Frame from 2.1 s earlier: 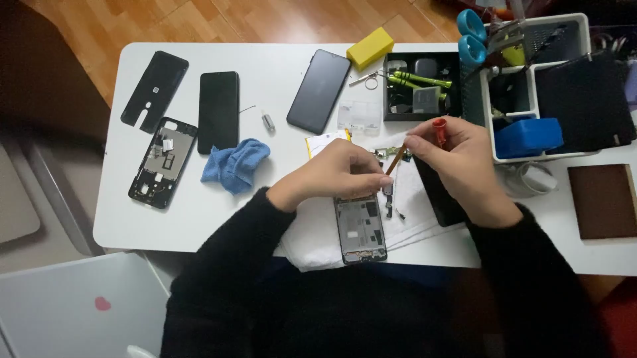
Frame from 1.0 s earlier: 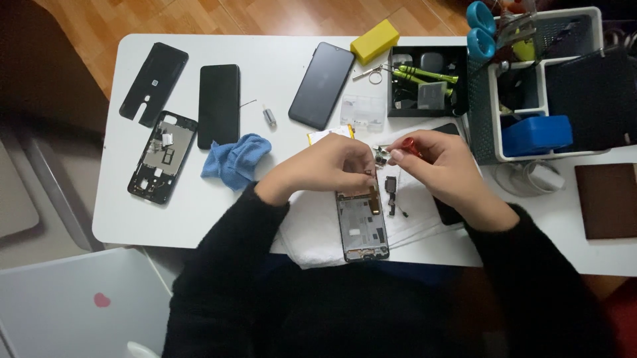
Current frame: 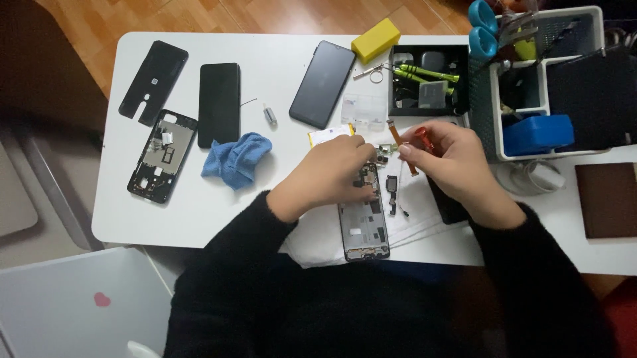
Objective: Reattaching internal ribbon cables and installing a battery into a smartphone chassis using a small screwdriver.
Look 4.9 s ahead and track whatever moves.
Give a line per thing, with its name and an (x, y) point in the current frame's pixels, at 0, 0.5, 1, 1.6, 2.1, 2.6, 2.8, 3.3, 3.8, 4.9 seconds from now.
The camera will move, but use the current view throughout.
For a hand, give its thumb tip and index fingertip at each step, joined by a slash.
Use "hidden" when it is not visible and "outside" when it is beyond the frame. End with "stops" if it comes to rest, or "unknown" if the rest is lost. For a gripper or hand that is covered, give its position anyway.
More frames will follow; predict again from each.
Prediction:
open phone chassis: (362, 213) (362, 215) (355, 181) (346, 169) stops
orange ribbon cable: (401, 146) (401, 147) (380, 146) (358, 172) (352, 172) (352, 174) (353, 175) (354, 179) stops
small red screwdriver: (425, 139) (425, 140) (412, 151) (381, 180) (373, 180) (370, 178) (370, 180) (372, 181) (380, 183) (392, 219)
left hand: (372, 194)/(370, 160) (372, 196)/(371, 158) (362, 159)/(362, 117) (347, 126)/(345, 109) (344, 131)/(345, 111) (349, 147)/(348, 114) (350, 149)/(350, 114) (349, 151)/(351, 115) stops
right hand: (399, 153)/(399, 137) (404, 152)/(402, 136) (396, 156)/(386, 147) (377, 186)/(361, 177) (365, 187)/(353, 174) (363, 188)/(351, 174) (364, 191)/(351, 176) (365, 190)/(354, 177) (376, 190)/(364, 179) (394, 217)/(372, 202)

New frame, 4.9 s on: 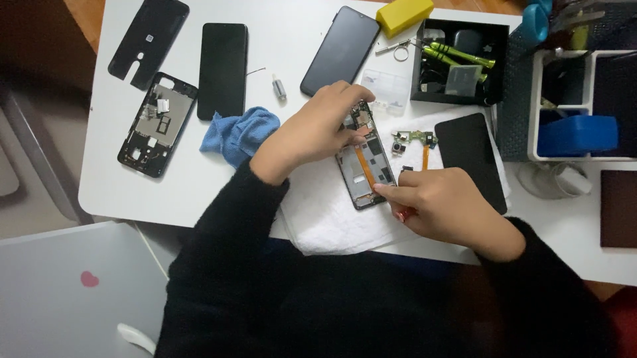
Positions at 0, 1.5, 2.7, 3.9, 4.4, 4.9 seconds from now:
open phone chassis: (362, 159) (362, 156) (346, 184) (343, 192) stops
orange ribbon cable: (365, 169) hidden hidden hidden hidden (439, 172)
small red screwdriver: (404, 213) (431, 154) (412, 179) (405, 173) (416, 165) (471, 132)
blue cloth: (238, 134) (238, 134) (238, 134) (238, 134) (238, 134) (262, 158)
white battery with yellow edges: hidden hidden (367, 125) (382, 123) stops
thin antenna wire: hidden hidden hidden (358, 136) (325, 137) (291, 139)
left hand: (361, 137)/(370, 100) (362, 115)/(370, 95) (338, 132)/(347, 110) (348, 139)/(357, 127) (237, 61)/(236, 51) (269, 143)/(273, 136)
right hand: (405, 210)/(384, 193) (426, 150)/(420, 155) (412, 195)/(406, 164) (401, 183)/(391, 170) (408, 171)/(400, 161) (454, 133)/(445, 129)

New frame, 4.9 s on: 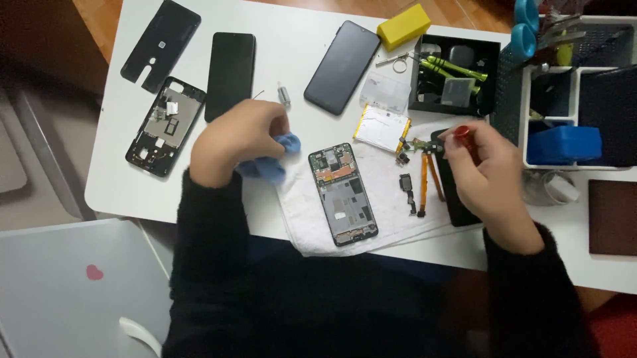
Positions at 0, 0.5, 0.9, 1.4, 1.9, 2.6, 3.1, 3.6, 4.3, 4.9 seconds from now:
orange ribbon cable: (436, 179) (436, 179) (436, 179) (436, 179) (436, 179) (442, 183) (402, 182) stops
small red screwdriver: (466, 140) (470, 141) (476, 140) (474, 142) (460, 141) (450, 143) (444, 144) (438, 149) (427, 166) (416, 180)
blue cloth: (269, 159) (193, 83) (96, 110) (259, 148) (252, 143) stops
small green circuit board: (422, 146) (425, 146) (427, 147) (426, 151) (430, 151) (429, 142) (418, 129) (417, 137) (395, 195) (380, 200)
thin antenna wire: (296, 142) (262, 143) (262, 143) hidden hidden hidden hidden hidden hidden hidden
left hand: (274, 147)/(278, 140) (171, 38)/(188, 14) (9, 105)/(54, 117) (279, 145)/(273, 126) (337, 144)/(341, 110) (397, 150)/(405, 136) (402, 118)/(397, 127) (406, 123)/(404, 128) (408, 177)/(407, 146) (381, 98)/(383, 95)
right hand: (450, 140)/(442, 137) (454, 140)/(446, 136) (457, 137)/(450, 135) (456, 140)/(450, 137) (447, 142)/(445, 132) (439, 155)/(441, 138) (431, 155)/(431, 131) (421, 150)/(415, 152) (391, 186)/(391, 155) (388, 201)/(388, 178)

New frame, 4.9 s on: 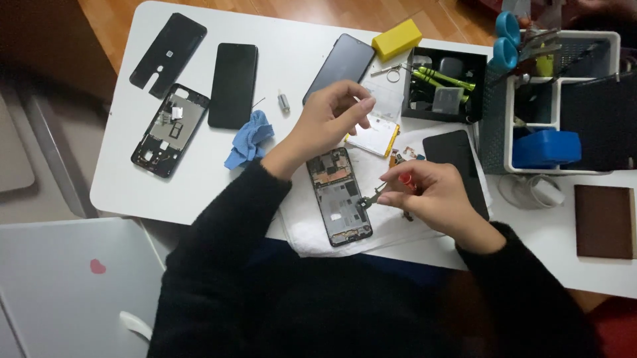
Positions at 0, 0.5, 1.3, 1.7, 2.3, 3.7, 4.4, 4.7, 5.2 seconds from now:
small red screwdriver: (407, 181) (422, 168) (416, 161) (415, 160) (377, 207) (365, 227) (363, 237) (362, 245) (374, 240)
small green circuit board: (371, 198) (388, 179) (396, 149) (395, 154) (362, 218) (345, 236) stops
left hand: (373, 102)/(375, 99) (382, 194)/(395, 170) (390, 138)/(393, 128) (388, 146)/(385, 144) (383, 115)/(376, 121) stops
right hand: (381, 201)/(380, 179) (392, 178)/(398, 155) (395, 167)/(411, 150) (398, 163)/(403, 149) (375, 223)/(365, 209) (368, 238)/(359, 226) (365, 240)/(352, 234) (367, 247)/(354, 240) (376, 245)/(363, 239)

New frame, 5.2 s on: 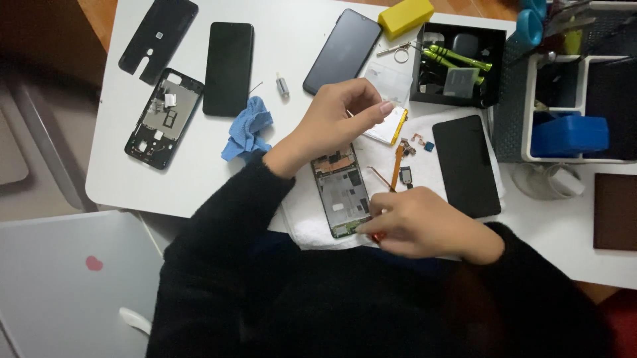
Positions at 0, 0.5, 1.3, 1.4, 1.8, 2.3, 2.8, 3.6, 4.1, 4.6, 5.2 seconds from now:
orange ribbon cable with dark band: (382, 179) (384, 181) (386, 183) (375, 186) (371, 182) (361, 183) (379, 167) (354, 203) (344, 203) (337, 204) (340, 200)
small red screwdriver: (377, 237) (379, 235) (468, 147) (466, 145) (433, 163) (430, 188) stops
left hand: (390, 106)/(383, 110) (389, 107)/(383, 110) (380, 161)/(380, 160) (380, 162)/(381, 162) (380, 148)/(386, 147) (371, 154)/(370, 151) (349, 183)/(354, 158) (346, 180)/(347, 165) (342, 175)/(345, 166) (336, 177)/(334, 173) (337, 175)/(336, 170)
right hand: (379, 238)/(366, 233) (376, 238)/(365, 233) (458, 146)/(464, 123) (455, 146)/(464, 124) (424, 169)/(427, 155) (385, 197)/(380, 182) (385, 198)/(389, 184) (369, 208)/(360, 199) (353, 223)/(356, 230) (359, 216)/(359, 221) (353, 232)/(350, 226)

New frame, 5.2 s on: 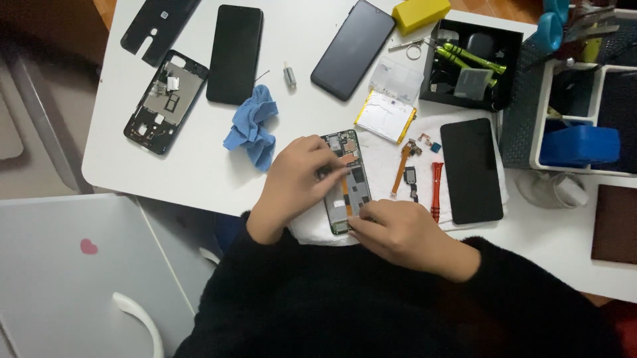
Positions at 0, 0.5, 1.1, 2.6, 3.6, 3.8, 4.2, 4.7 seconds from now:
right hand: (355, 230)/(352, 223) (356, 233)/(355, 226) (356, 234)/(354, 226) (359, 228)/(361, 226) (356, 231)/(358, 229) (355, 232)/(359, 232) (358, 231)/(360, 228) (353, 226)/(349, 208)

